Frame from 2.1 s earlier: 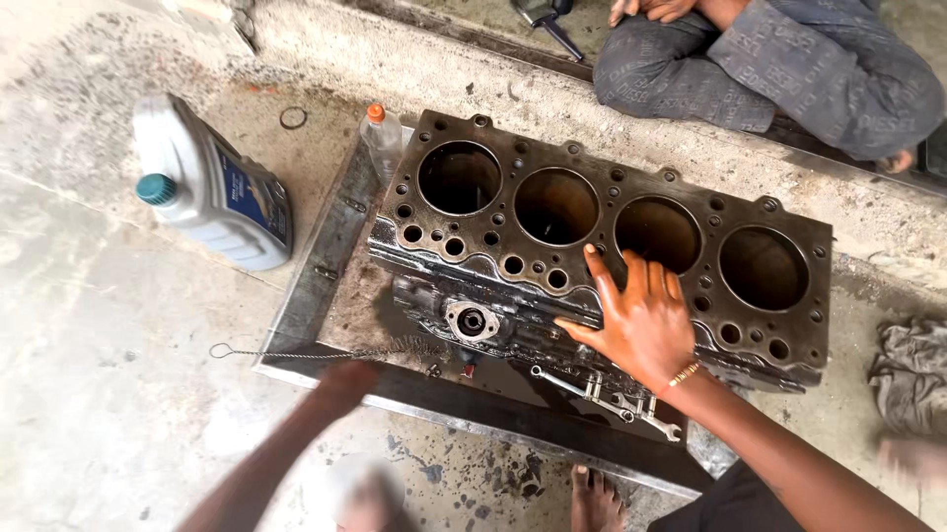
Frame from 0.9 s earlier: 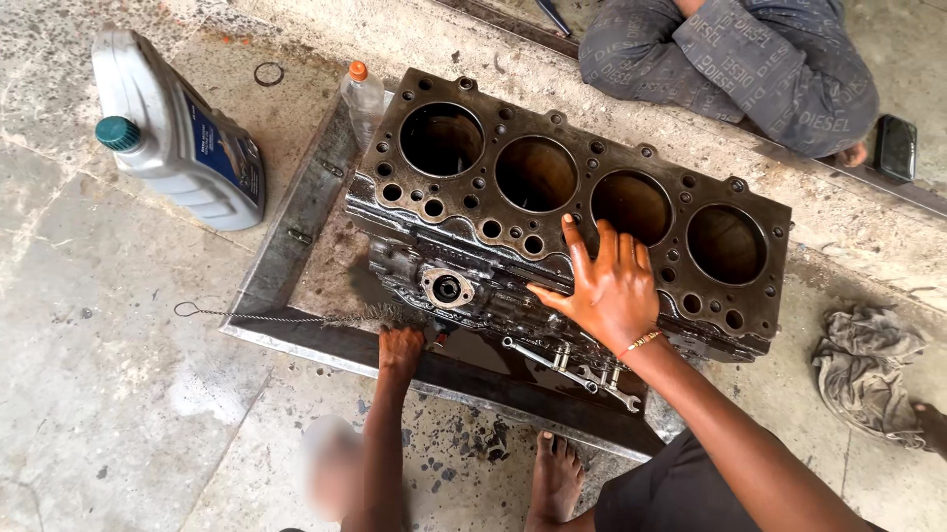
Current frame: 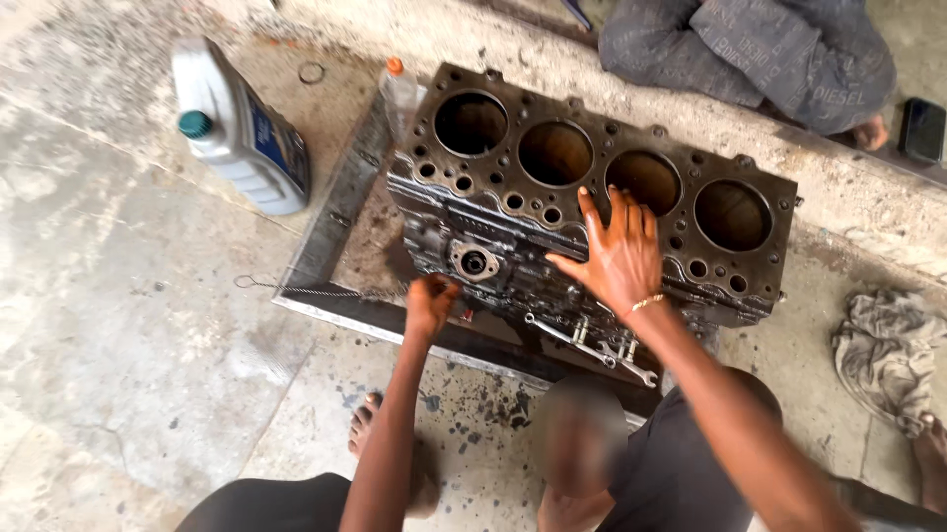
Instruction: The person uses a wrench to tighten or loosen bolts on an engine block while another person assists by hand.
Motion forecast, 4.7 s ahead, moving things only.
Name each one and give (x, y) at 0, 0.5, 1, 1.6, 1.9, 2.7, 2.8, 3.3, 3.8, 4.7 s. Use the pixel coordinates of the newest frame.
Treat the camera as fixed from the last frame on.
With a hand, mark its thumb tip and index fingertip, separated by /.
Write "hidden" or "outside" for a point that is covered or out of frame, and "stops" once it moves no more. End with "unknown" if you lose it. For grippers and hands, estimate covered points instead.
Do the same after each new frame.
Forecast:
small metal bolt: (442, 287) (466, 313) (477, 298) (479, 295) (482, 298) (459, 294) (457, 297) (395, 303) (405, 306) (423, 312)
left hand: (455, 283)/(448, 282) (468, 318)/(471, 318) (475, 306)/(465, 296) (473, 308)/(475, 293) (470, 306)/(482, 284) (455, 304)/(462, 284) (450, 308)/(459, 289) (403, 310)/(400, 305) (403, 306)/(403, 297) (405, 313)/(401, 298)
right hand: (548, 258)/(586, 190) (482, 316)/(472, 299) (488, 306)/(489, 292) (485, 309)/(483, 295) (483, 307)/(485, 289) (473, 321)/(461, 283) (470, 321)/(459, 279) (474, 312)/(476, 280) (472, 313)/(473, 287) (481, 393)/(486, 383)

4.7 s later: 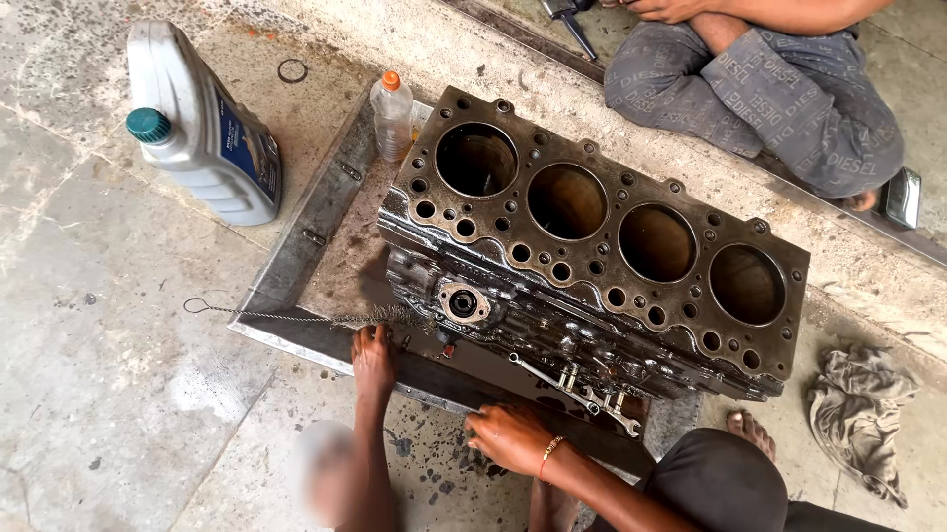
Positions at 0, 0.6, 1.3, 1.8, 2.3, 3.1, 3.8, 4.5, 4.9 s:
left hand: (387, 345)/(383, 327) (445, 357)/(445, 347) (448, 302)/(433, 326) (464, 147)/(422, 123) (456, 158)/(424, 146) (460, 154)/(425, 143) (461, 155)/(428, 152) (456, 153)/(425, 156) (484, 143)/(454, 141)
right hand: (472, 446)/(477, 434) (473, 450)/(477, 428) (494, 336)/(486, 327) (468, 309)/(458, 289) (464, 308)/(456, 291) (464, 322)/(456, 304) (461, 330)/(463, 321) (457, 304)/(459, 290) (479, 285)/(474, 270)

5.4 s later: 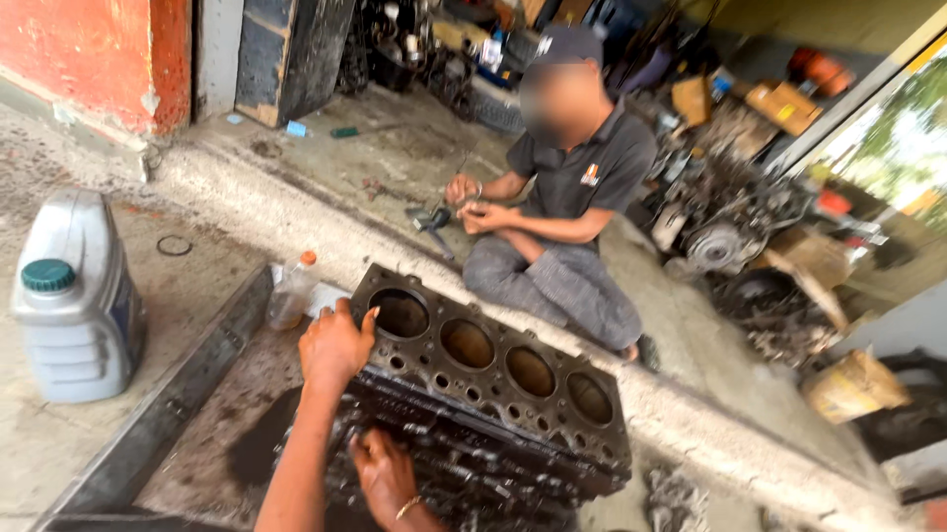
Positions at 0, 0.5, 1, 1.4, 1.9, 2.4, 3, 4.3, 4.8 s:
left hand: (372, 314)/(343, 316) (352, 322)/(322, 321) (355, 311)/(331, 313) (350, 314)/(326, 314) (352, 315)/(326, 319) (353, 313)/(330, 313) (349, 311)/(324, 313) (346, 310)/(321, 322) (346, 311)/(322, 311)
right hand: (360, 456)/(354, 444) (334, 469)/(328, 457) (359, 483)/(342, 464) (360, 482)/(347, 453) (340, 480)/(331, 463) (356, 486)/(335, 467) (367, 500)/(352, 489) (387, 488)/(376, 462) (381, 485)/(373, 458)

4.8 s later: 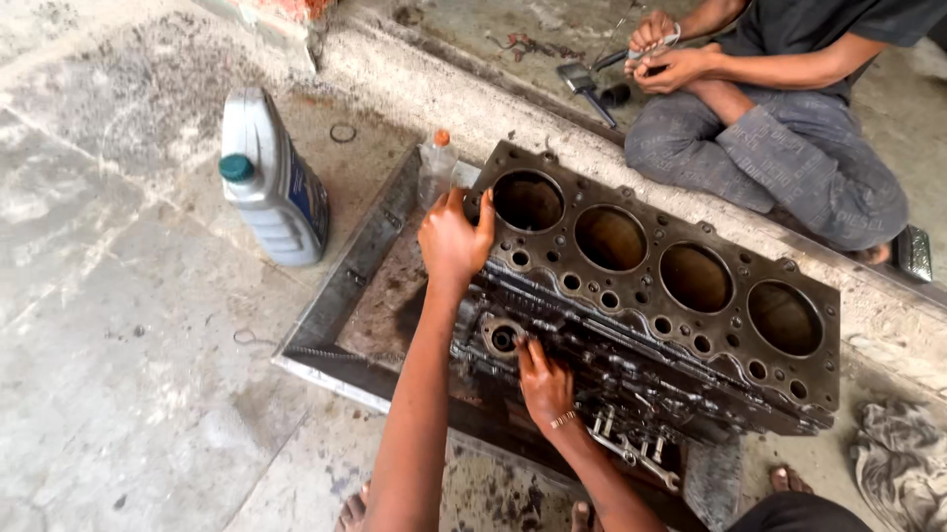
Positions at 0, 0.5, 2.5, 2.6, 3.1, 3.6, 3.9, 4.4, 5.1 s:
right hand: (531, 362)/(524, 338) (506, 353)/(503, 337) (509, 380)/(505, 365) (516, 382)/(509, 364) (525, 372)/(518, 344) (525, 365)/(522, 344) (520, 363)/(522, 343) (538, 388)/(527, 341) (539, 387)/(525, 331)

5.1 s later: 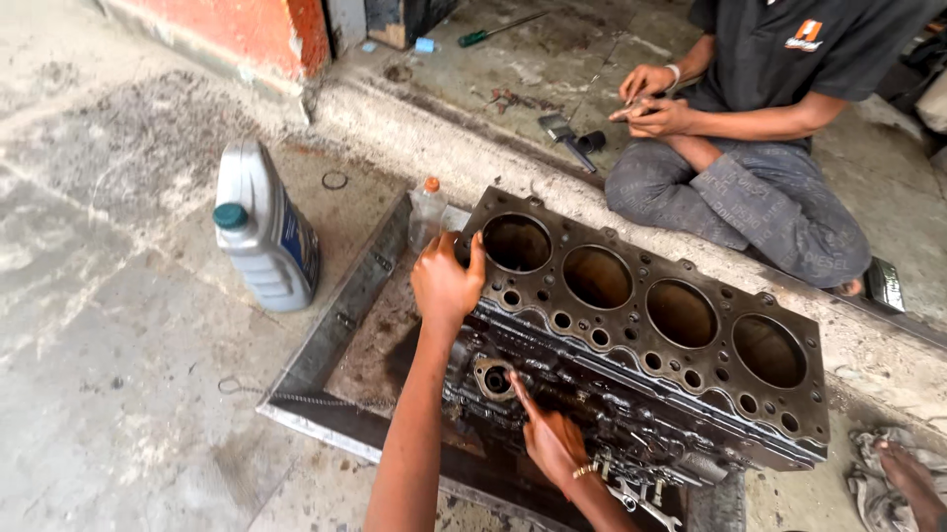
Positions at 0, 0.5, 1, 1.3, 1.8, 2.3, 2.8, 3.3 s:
right hand: (532, 423)/(517, 366) (542, 415)/(520, 371) (527, 426)/(521, 371) (522, 430)/(518, 377) (518, 434)/(515, 379) (542, 413)/(515, 385) (532, 403)/(535, 386) (523, 400)/(521, 379)

